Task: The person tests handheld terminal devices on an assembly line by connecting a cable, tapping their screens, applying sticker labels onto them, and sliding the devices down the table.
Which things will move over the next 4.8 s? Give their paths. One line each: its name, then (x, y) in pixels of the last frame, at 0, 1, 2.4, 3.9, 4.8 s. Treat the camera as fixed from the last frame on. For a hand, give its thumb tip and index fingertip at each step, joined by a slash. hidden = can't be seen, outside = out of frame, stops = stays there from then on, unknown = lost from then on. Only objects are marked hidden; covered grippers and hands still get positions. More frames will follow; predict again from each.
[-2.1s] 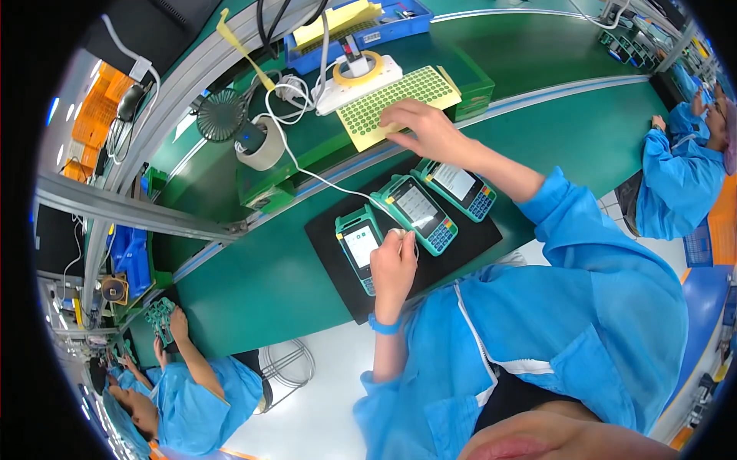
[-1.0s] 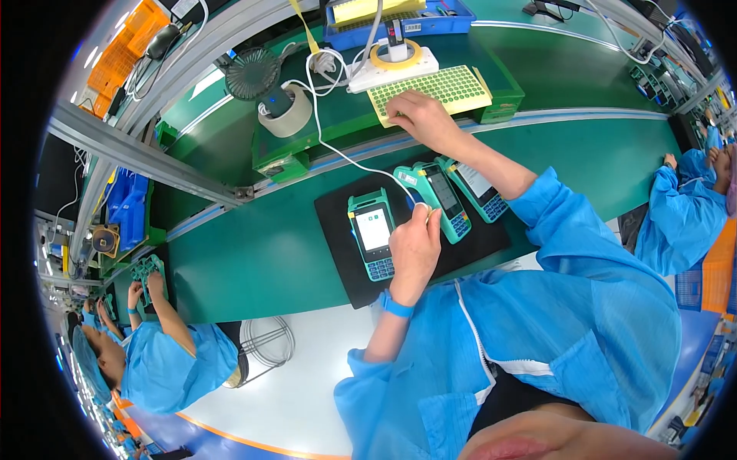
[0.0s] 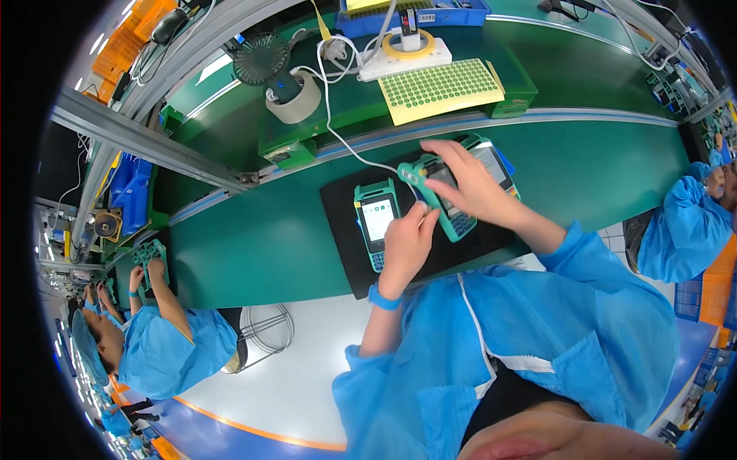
white charging cable: (343, 143) (301, 203) (335, 175) (331, 168) (336, 164)
green handheld terminal: (379, 223) (379, 223) (389, 224) (397, 217) (399, 220)
green handheld terminal: (441, 195) (426, 206) (435, 193) stops
left hand: (438, 211)/(428, 219) (289, 272)/(286, 264) (383, 244)/(387, 252) (383, 235)/(384, 243) (416, 216)/(405, 226)
right hand: (432, 186)/(426, 145) (416, 253)/(403, 212) (402, 269)/(387, 222) (413, 107)/(410, 95) (378, 185)/(381, 180)

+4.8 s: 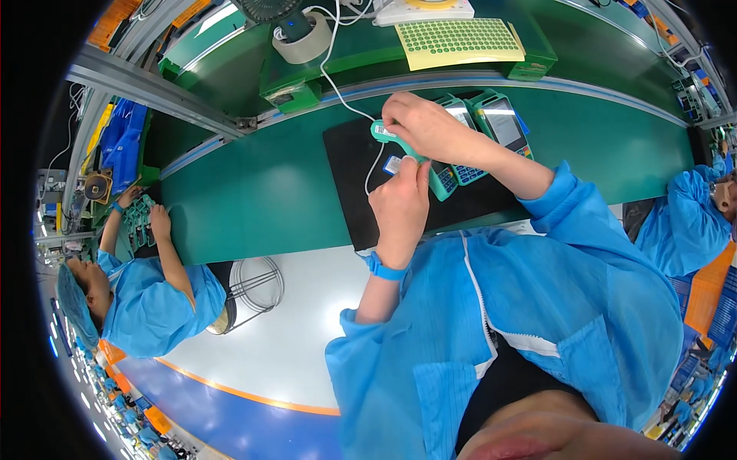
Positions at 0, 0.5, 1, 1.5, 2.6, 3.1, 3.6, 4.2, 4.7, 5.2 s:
white charging cable: (346, 105) (349, 106) (354, 109) (311, 151) (262, 123) (241, 137) (246, 134) (220, 150) (223, 157) (238, 154)
green handheld terminal: (417, 159) (412, 161) (405, 156) (414, 143) (413, 147) (488, 133) (589, 178) stops
green handheld terminal: (458, 129) (458, 129) (458, 129) (458, 129) (450, 135) (513, 130) (605, 179) stops
green handheld terminal: (504, 128) (504, 128) (504, 128) (504, 128) (499, 138) (535, 136) (614, 181) stops
black foam mat: (432, 195) (432, 195) (432, 195) (432, 195) (421, 159) (494, 140) (597, 183) stops
left hand: (427, 164)/(414, 174) (412, 185)/(402, 188) (400, 196)/(397, 202) (247, 254)/(253, 250) (342, 158)/(354, 156) (314, 186)/(322, 179) (327, 189)/(331, 179) (265, 231)/(263, 224) (193, 276)/(183, 272) (201, 274)/(187, 270)
right hand: (389, 129)/(392, 125) (414, 144)/(409, 123) (420, 205)/(394, 172) (414, 203)/(388, 171) (388, 177)/(382, 149) (462, 152)/(472, 132) (358, 149)/(349, 134) (296, 165)/(287, 154) (291, 169)/(282, 157) (291, 168)/(282, 157)

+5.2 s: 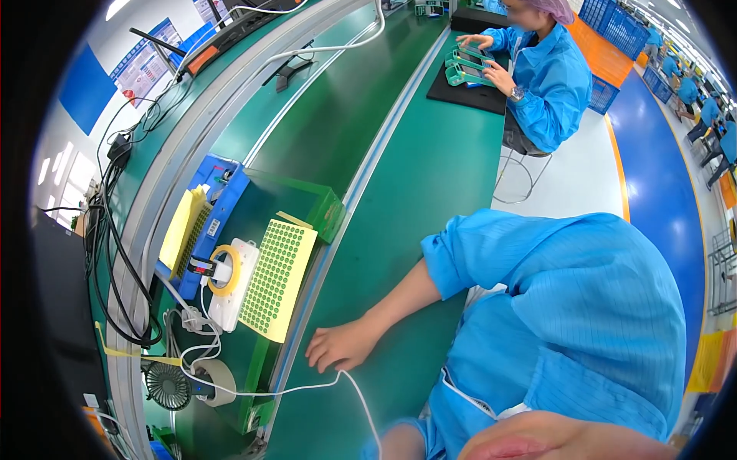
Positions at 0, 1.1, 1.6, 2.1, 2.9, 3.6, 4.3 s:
white charging cable: (294, 390) (296, 396) (280, 410) (296, 407) (239, 425) (244, 438) outside

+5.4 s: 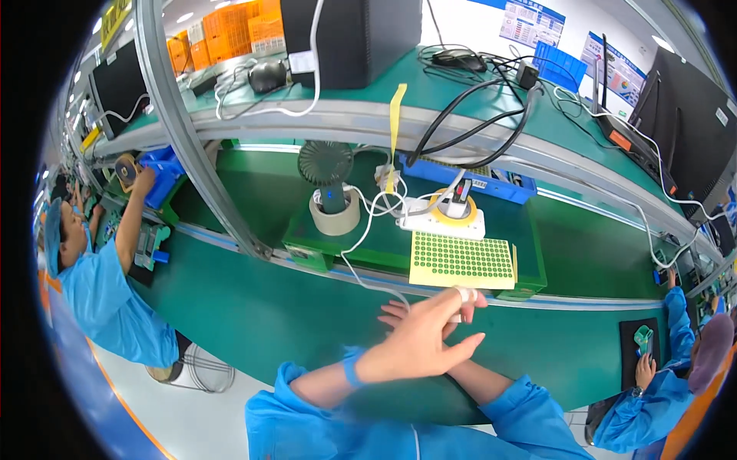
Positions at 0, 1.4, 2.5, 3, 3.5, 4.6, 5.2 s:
white charging cable: (346, 256) (331, 270) (305, 270) (372, 281) (374, 288) (359, 280) (360, 277)
green handheld terminal: hidden (246, 318) (289, 329) (439, 354) (444, 353) stops
green handheld terminal: hidden (219, 300) (249, 314) (398, 349) stops
green handheld terminal: hidden (197, 281) (223, 293) (353, 347) stops
black foam mat: hidden (214, 308) (251, 320) (364, 358) (372, 359) stops
left hand: (475, 336)/(481, 301) (434, 320)/(440, 327) (198, 277)/(201, 279) (299, 343)/(301, 341) (345, 352)/(352, 343) (424, 365)/(417, 375) (425, 365)/(420, 372)
right hand: (433, 319)/(398, 308) (391, 335)/(383, 317) (391, 333)/(382, 318) (417, 388)/(442, 335) (417, 389)/(441, 341) (421, 391)/(449, 344) (420, 390)/(449, 344)

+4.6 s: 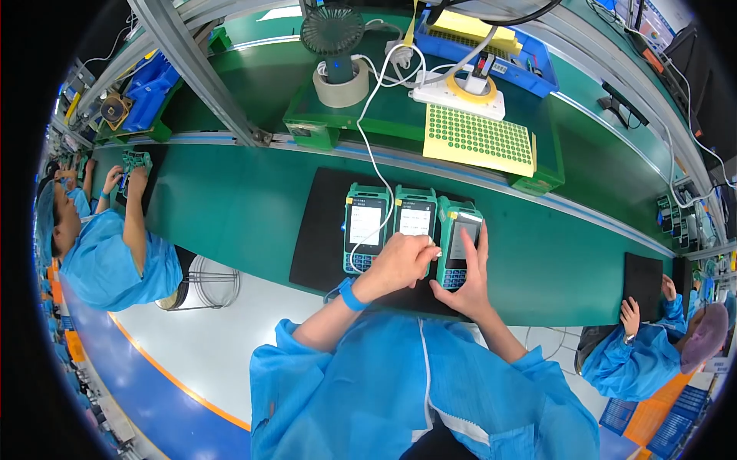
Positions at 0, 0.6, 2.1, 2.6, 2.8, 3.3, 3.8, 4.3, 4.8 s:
white charging cable: (371, 155) (371, 153) (361, 163) (371, 156) (372, 155) (369, 162) (356, 163) (358, 161) (355, 154)
green handheld terminal: (459, 244) (460, 243) (476, 244) (459, 245) (460, 244) stops
green handheld terminal: (415, 224) (415, 224) (415, 224) (415, 224) (415, 224) (415, 224) (417, 239) stops
left hand: (438, 251)/(430, 263) (439, 251)/(432, 259) (477, 260)/(465, 257) (439, 258)/(430, 259) (441, 259)/(434, 259) (300, 236)/(303, 229) (392, 242)/(389, 248) (395, 250)/(389, 258) (396, 249)/(391, 257)
right hand: (433, 281)/(464, 230) (431, 281)/(465, 231) (468, 215)/(469, 211) (467, 250)/(484, 216) (441, 275)/(464, 229) (421, 282)/(429, 244) (399, 282)/(422, 233) (400, 286)/(418, 234) (463, 148)/(465, 137)

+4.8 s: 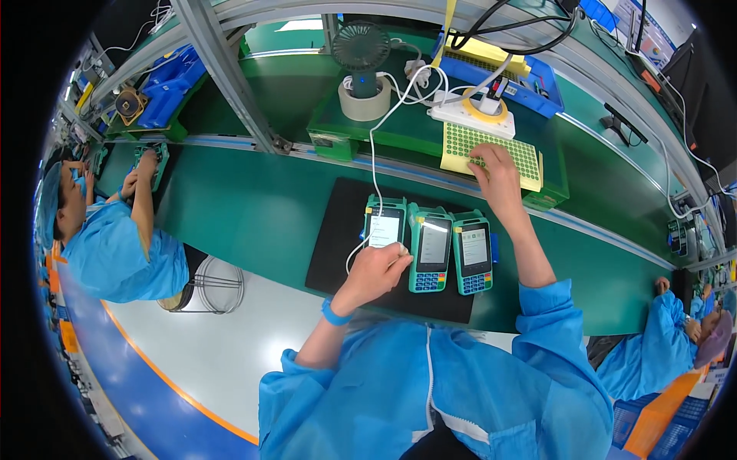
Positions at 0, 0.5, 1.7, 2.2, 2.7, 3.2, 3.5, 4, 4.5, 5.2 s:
white charging cable: (373, 167) (370, 176) (377, 176) (377, 176) (361, 176) (344, 185) (354, 185) (358, 179) stops
left hand: (409, 259)/(403, 266) (420, 259)/(410, 262) (445, 257)/(433, 256) (419, 260)/(410, 262) (383, 251)/(389, 260) (343, 247)/(341, 246) (359, 242)/(361, 249) (366, 251)/(361, 258) (361, 247)/(361, 252) (393, 249)/(383, 251)
right hand: (473, 164)/(476, 154) (472, 162)/(476, 152) (444, 214)/(444, 207) (430, 230)/(447, 197) (417, 280)/(416, 239) (368, 283)/(377, 231) (375, 282)/(391, 235) (373, 287)/(385, 237) (480, 171)/(483, 158) (427, 195)/(429, 190)

